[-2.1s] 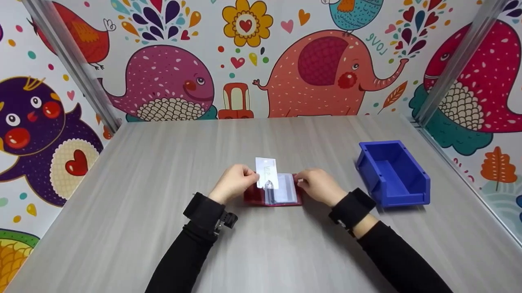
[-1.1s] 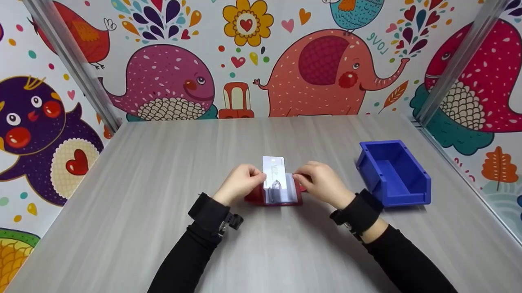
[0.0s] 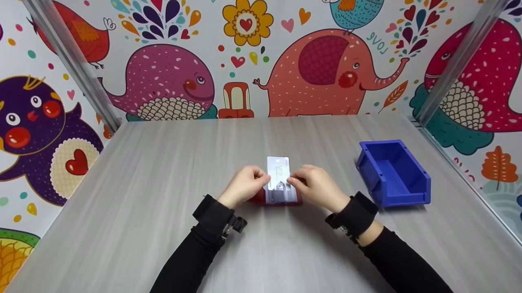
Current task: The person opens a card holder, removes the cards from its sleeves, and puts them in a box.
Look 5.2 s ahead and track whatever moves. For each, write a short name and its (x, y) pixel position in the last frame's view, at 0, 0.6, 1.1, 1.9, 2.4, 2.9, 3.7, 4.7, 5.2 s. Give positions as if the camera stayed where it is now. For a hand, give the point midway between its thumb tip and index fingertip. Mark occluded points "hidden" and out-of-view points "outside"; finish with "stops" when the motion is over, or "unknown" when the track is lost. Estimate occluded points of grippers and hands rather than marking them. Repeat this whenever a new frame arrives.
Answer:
silver VIP card: (279, 173) (283, 173) (284, 173) (302, 165) (322, 158) (346, 152) (376, 150) (390, 154) (393, 156)
left hand: (267, 184) (271, 186) (273, 186) (257, 184) (248, 182) (247, 188) (244, 195) stops
right hand: (288, 185) (293, 185) (295, 185) (313, 178) (331, 171) (355, 165) (389, 161) (403, 166) (405, 168)

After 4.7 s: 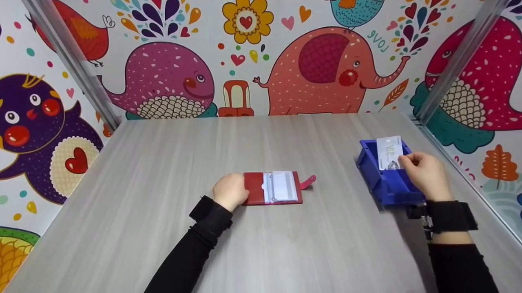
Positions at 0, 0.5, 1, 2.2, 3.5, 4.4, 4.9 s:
silver VIP card: (391, 153) (394, 155) (390, 169) (393, 182) stops
right hand: (403, 164) (405, 166) (404, 171) (380, 161) (310, 177) (293, 179) (292, 178)

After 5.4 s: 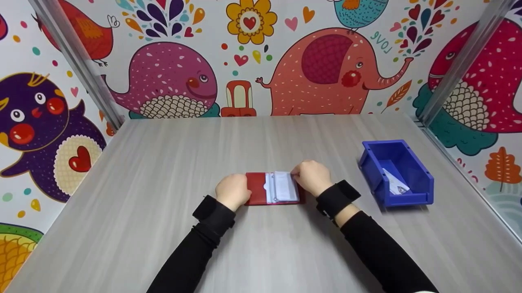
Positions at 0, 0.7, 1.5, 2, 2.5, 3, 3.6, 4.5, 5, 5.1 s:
right hand: (293, 178) (291, 182) (279, 185) (273, 184) (270, 185) (271, 187) stops

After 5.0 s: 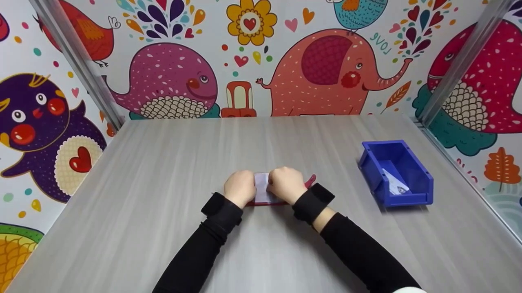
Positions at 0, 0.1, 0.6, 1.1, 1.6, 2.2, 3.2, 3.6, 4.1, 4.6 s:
left hand: (250, 190) (250, 189) (250, 190) (250, 190) (250, 190) (250, 190) (267, 190) (273, 193) stops
right hand: (272, 190) (271, 190) (284, 182) (295, 180) (295, 182) (294, 184) stops

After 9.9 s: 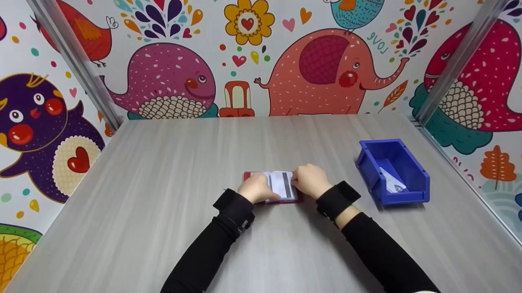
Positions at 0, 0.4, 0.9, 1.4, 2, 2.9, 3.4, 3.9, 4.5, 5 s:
white card with magnetic stripe: (281, 185) (281, 184) (281, 184) (280, 184) (281, 184) (281, 184) (280, 184) (278, 184) (274, 184) (265, 181)
left hand: (274, 198) (273, 198) (271, 199) (271, 195) (270, 193) (270, 193) (269, 193) (265, 192) (263, 194) (255, 191)

